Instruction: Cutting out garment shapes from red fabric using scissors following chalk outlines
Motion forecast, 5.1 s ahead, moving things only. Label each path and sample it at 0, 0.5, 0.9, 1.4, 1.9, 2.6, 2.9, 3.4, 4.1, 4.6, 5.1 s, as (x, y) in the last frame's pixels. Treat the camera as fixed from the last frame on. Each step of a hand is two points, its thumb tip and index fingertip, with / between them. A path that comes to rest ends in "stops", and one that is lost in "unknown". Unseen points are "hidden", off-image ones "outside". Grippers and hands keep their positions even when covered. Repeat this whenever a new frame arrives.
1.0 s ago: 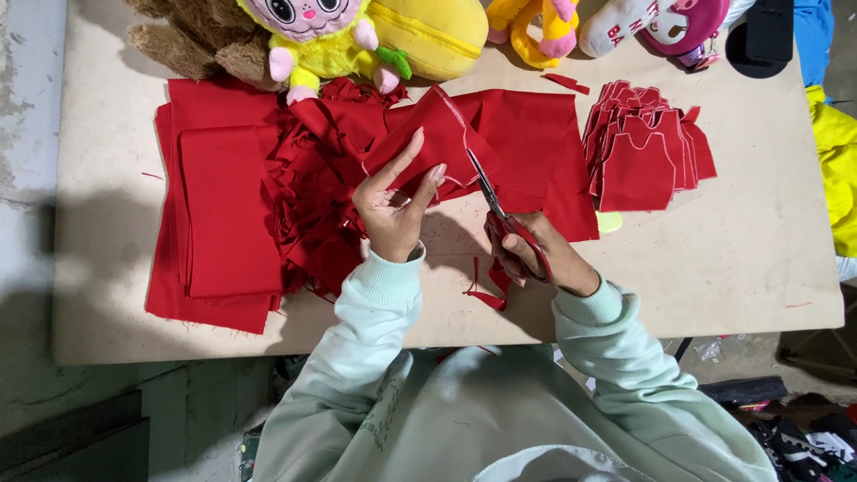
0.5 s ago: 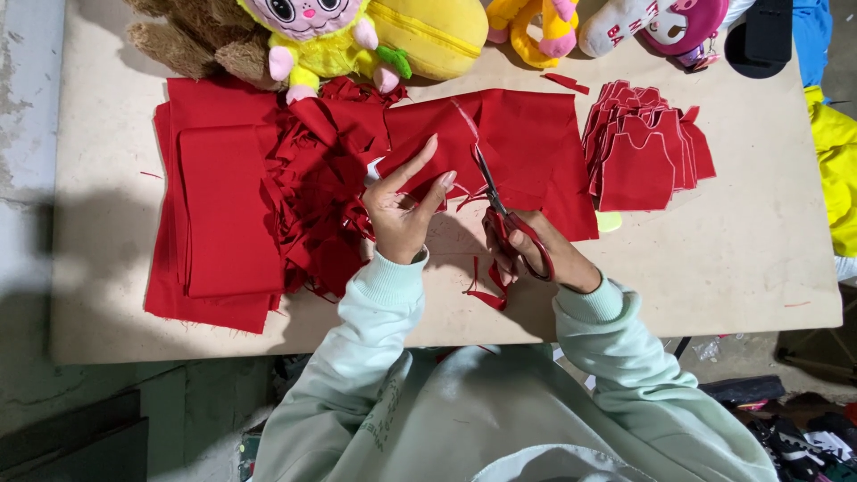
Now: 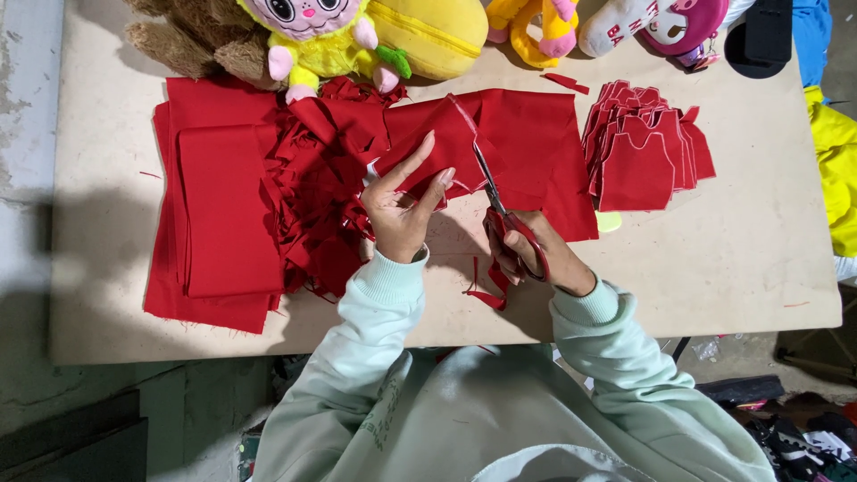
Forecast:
red-handled scissors: (501, 212) (501, 205) (502, 203) (496, 206) (492, 202) (485, 209) (482, 208) (480, 211) (495, 206) stops
chalk-outlined red fabric piece: (431, 145) (437, 150) (439, 147) (435, 144) (437, 149) (438, 165) stops
left hand: (452, 173)/(433, 140) (461, 180)/(439, 146) (465, 180)/(441, 143) (459, 177)/(431, 138) (461, 177)/(434, 141) (461, 183)/(435, 151) (460, 184)/(433, 152) (455, 184)/(433, 158) (456, 187)/(437, 156) stops
right hand: (499, 231)/(499, 260) (504, 225)/(492, 255) (508, 226)/(495, 256) (506, 223)/(488, 254) (503, 216)/(477, 249) (489, 215)/(474, 249) (485, 213)/(468, 249) (484, 210)/(464, 248) (493, 208)/(484, 248) (501, 217)/(508, 249) (502, 215)/(512, 246)

